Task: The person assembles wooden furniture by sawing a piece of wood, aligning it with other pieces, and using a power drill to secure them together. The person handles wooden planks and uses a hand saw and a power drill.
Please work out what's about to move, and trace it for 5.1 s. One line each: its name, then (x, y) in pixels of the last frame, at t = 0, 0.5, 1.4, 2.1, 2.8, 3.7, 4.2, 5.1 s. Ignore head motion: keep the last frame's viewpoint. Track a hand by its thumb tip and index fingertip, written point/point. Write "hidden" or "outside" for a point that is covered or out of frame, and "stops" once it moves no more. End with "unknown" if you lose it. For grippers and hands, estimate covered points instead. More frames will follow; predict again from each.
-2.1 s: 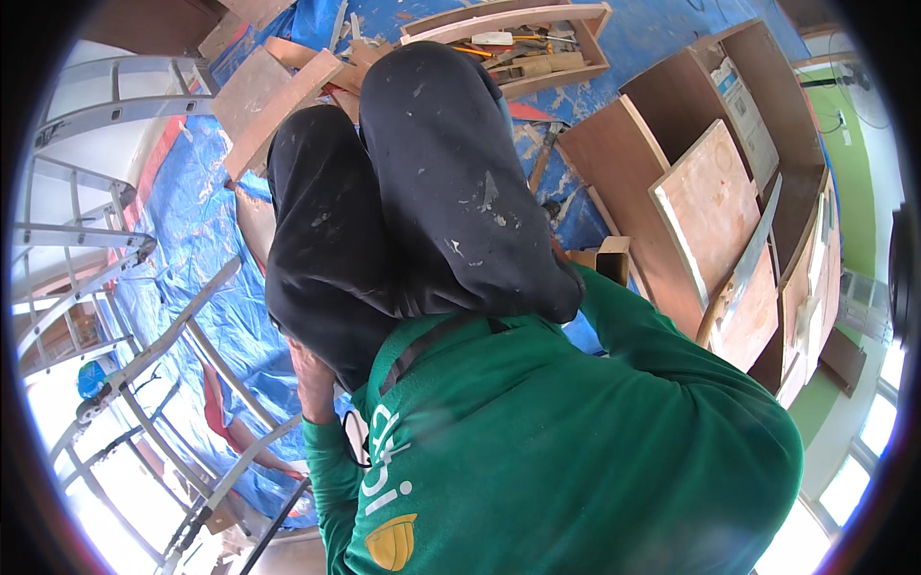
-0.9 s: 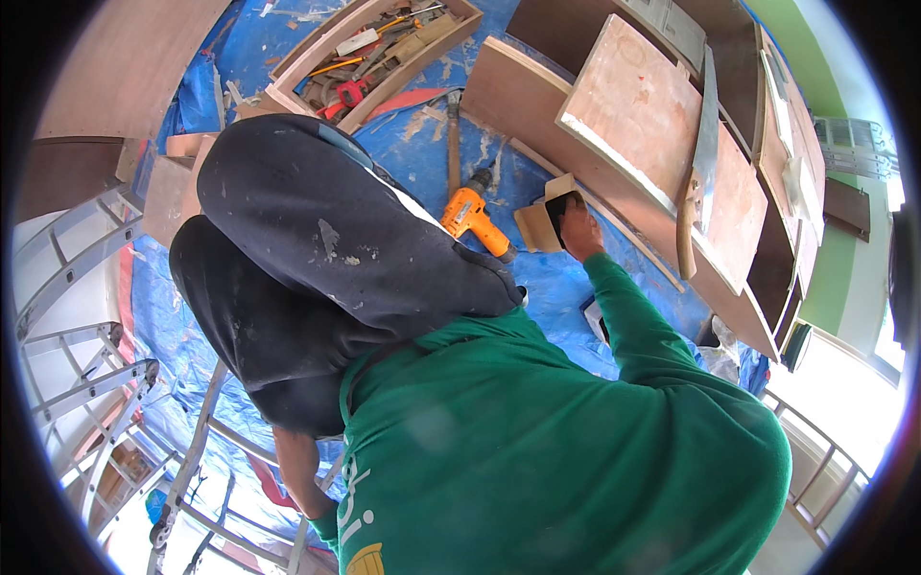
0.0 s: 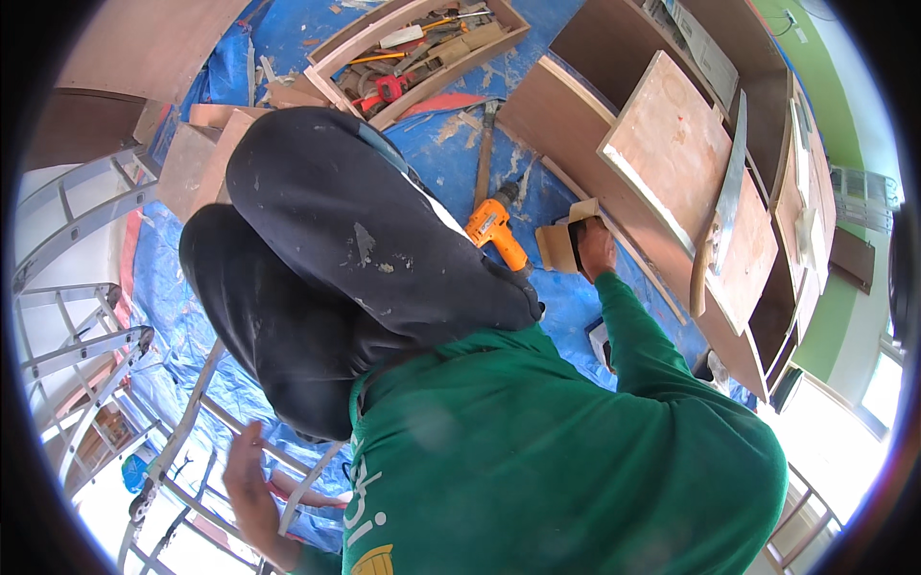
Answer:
yellow cordless drill: (492, 227) (492, 227) (523, 198) (528, 169) (194, 89) (205, 109) (207, 111) (203, 116)
narrow plywood strip: (220, 155) (220, 155) (220, 155) (220, 155) (146, 235) (143, 233) (144, 234) (149, 238)
small black screw: hidden hidden (185, 170) (214, 160) (228, 156) stops
left hand: (250, 448)/(254, 430) (345, 260)/(356, 197) (163, 167)/(177, 150) (220, 156)/(221, 152) (232, 158)/(233, 152) stops
right hand: (586, 230)/(587, 224) (578, 209)/(573, 210) (504, 226)/(515, 204) (478, 193)/(488, 169) (189, 125)/(199, 116) (207, 138)/(219, 130) stops

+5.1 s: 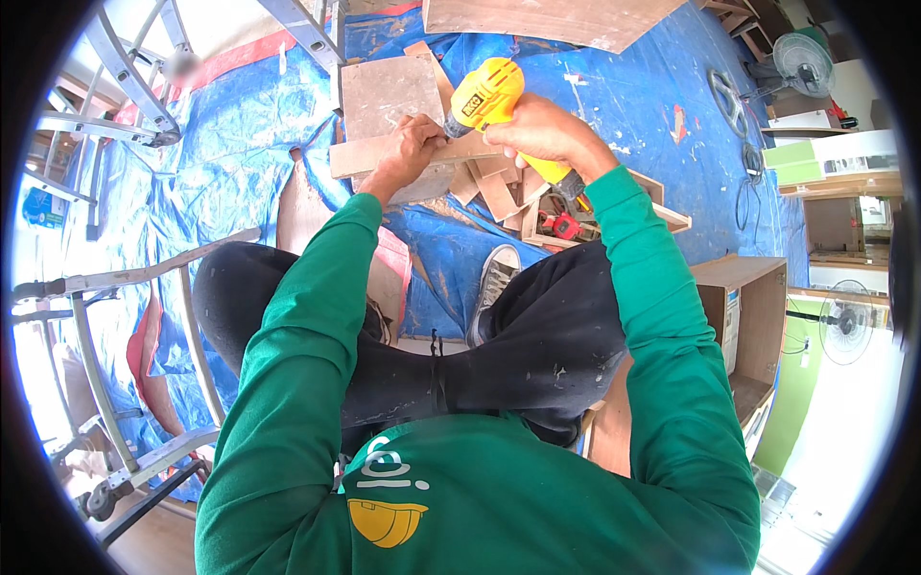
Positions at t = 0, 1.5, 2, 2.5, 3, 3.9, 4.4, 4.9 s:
yellow cordless drill: (497, 108) (500, 106) (485, 104) (485, 101) (491, 97) (495, 100) (466, 93) (453, 104)
left hand: (439, 141)/(444, 137) (441, 142)/(445, 137) (442, 144)/(443, 139) (451, 147)/(450, 139) (447, 159)/(442, 117) (443, 169)/(435, 129) stops

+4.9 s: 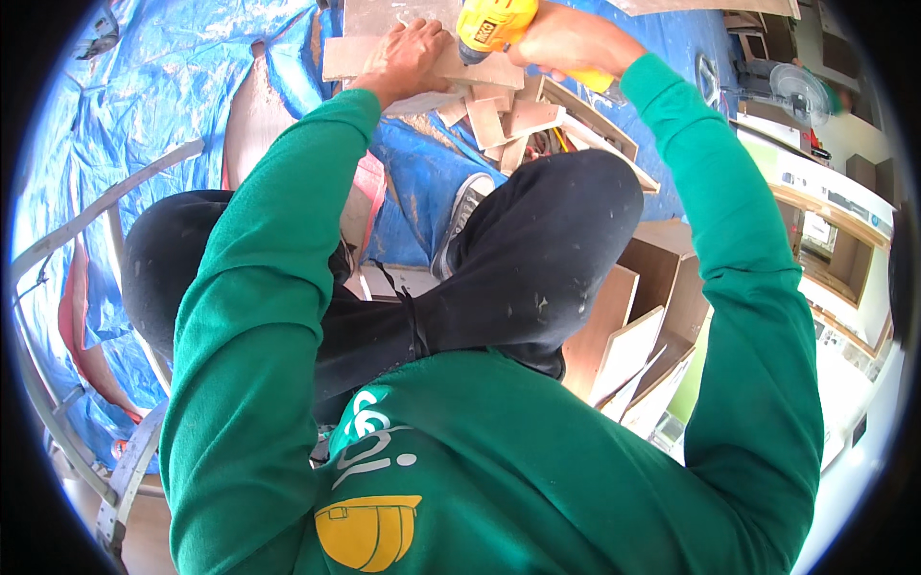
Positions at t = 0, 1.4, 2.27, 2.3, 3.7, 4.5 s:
yellow cordless drill: (504, 29) (531, 209) (593, 266) (590, 270) (598, 254) (777, 189)
left hand: (445, 88)/(449, 41) (596, 140)/(595, 124) (636, 205)/(636, 185) (639, 206)/(637, 184) (628, 167)/(631, 176) (329, 93)/(337, 32)
right hand: (525, 64)/(518, 59) (536, 321)/(531, 325) (517, 353)/(516, 353) (518, 353)/(517, 352) (565, 317)/(640, 216) (750, 180)/(746, 152)

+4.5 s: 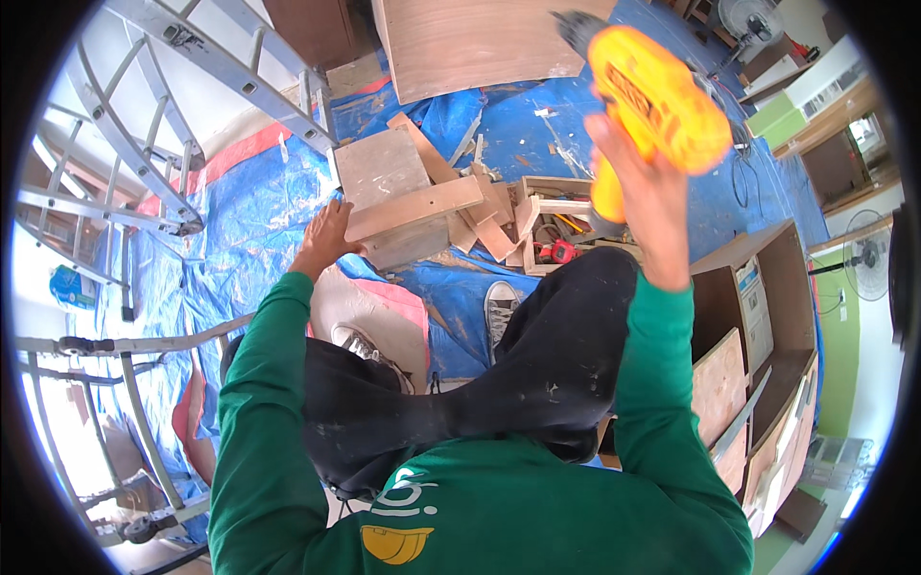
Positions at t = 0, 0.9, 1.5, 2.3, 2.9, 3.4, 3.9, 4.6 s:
yellow cordless drill: (643, 108) (581, 120) (569, 117) (557, 120) (523, 139) (473, 168) (440, 181) (419, 184)
narrow plywood strip: (413, 208) (409, 193) (403, 197) (397, 197) (406, 200) (413, 200) (409, 212) (404, 214)
small black screw: hidden hidden hidden hidden hidden (391, 188) (389, 205) (380, 212)
left hand: (363, 250)/(352, 206) (375, 237)/(355, 220) (378, 224)/(351, 210) (372, 244)/(352, 227) (376, 238)/(359, 211) (384, 196)/(391, 183) (392, 213)/(389, 205) (389, 213)/(381, 208)
right hand: (590, 130)/(599, 110) (561, 101)/(549, 106) (547, 106)/(535, 111) (528, 115)/(518, 122) (487, 160)/(486, 152) (455, 201)/(454, 192) (429, 212)/(430, 209) (412, 214)/(414, 211)

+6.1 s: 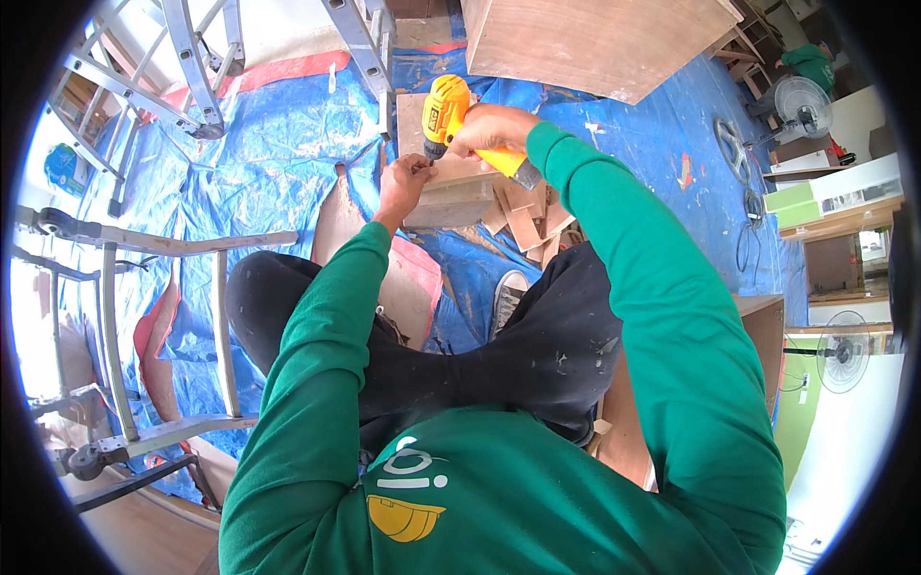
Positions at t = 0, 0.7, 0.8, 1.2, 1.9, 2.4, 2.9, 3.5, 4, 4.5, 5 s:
yellow cordless drill: (455, 119) (447, 120) (447, 120) (455, 121) (456, 128) (457, 134) (499, 131) (604, 239) (568, 314) (593, 322) (591, 329)
narrow plywood strip: (453, 168) (454, 168) (453, 168) (452, 169) (459, 169) (459, 169) (476, 177) stops
left hand: (433, 170)/(428, 165) (431, 179)/(423, 160) (426, 186)/(418, 153) (427, 194)/(414, 158) (429, 194)/(419, 159) (431, 193)/(419, 157) (430, 199)/(424, 162) (630, 137)/(658, 195) (582, 220)/(603, 246) (606, 239)/(620, 258) (606, 247)/(605, 223)
right hand: (466, 157)/(463, 154) (462, 157)/(459, 154) (462, 158)/(459, 154) (465, 160)/(465, 157) (460, 160)/(461, 158) (463, 163)/(459, 159) (493, 169)/(488, 153) (637, 279)/(657, 249) (569, 448)/(572, 449) (580, 444)/(581, 442) (673, 379)/(679, 363)

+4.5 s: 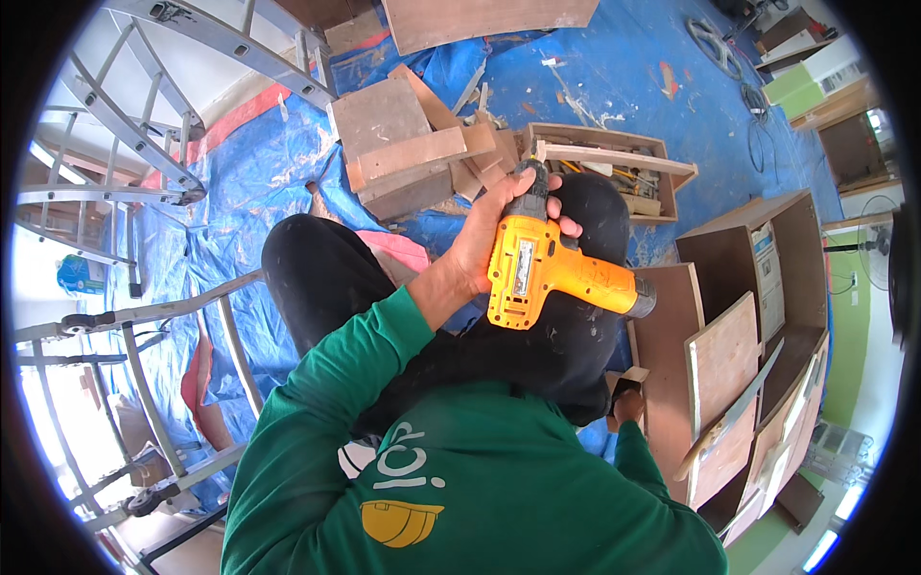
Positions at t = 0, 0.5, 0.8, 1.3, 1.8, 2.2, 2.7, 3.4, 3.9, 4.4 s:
yellow cordless drill: (544, 266) (545, 274) (541, 274) (513, 259) (522, 63) (469, 93) (470, 107) (457, 120) (454, 121) (425, 99)
small black screw: hidden hidden (586, 183) hidden hidden hidden (416, 151) stops
left hand: (527, 170)/(559, 186) (530, 179)/(531, 154) (546, 181)/(566, 177) (494, 165)/(518, 174) (385, 110)/(392, 113) (390, 158)/(391, 156) (412, 151)/(412, 146) (413, 155)/(415, 149) (415, 155)/(417, 150) (421, 164)/(412, 145)
right hand: (621, 395)/(623, 392) (683, 310)/(687, 290) (595, 197)/(610, 180) (544, 306)/(552, 225) (495, 103)/(499, 85) (453, 123)/(451, 119) (456, 140)/(455, 139) (450, 153)/(454, 154) (451, 154)/(455, 153) (436, 130)/(442, 129)

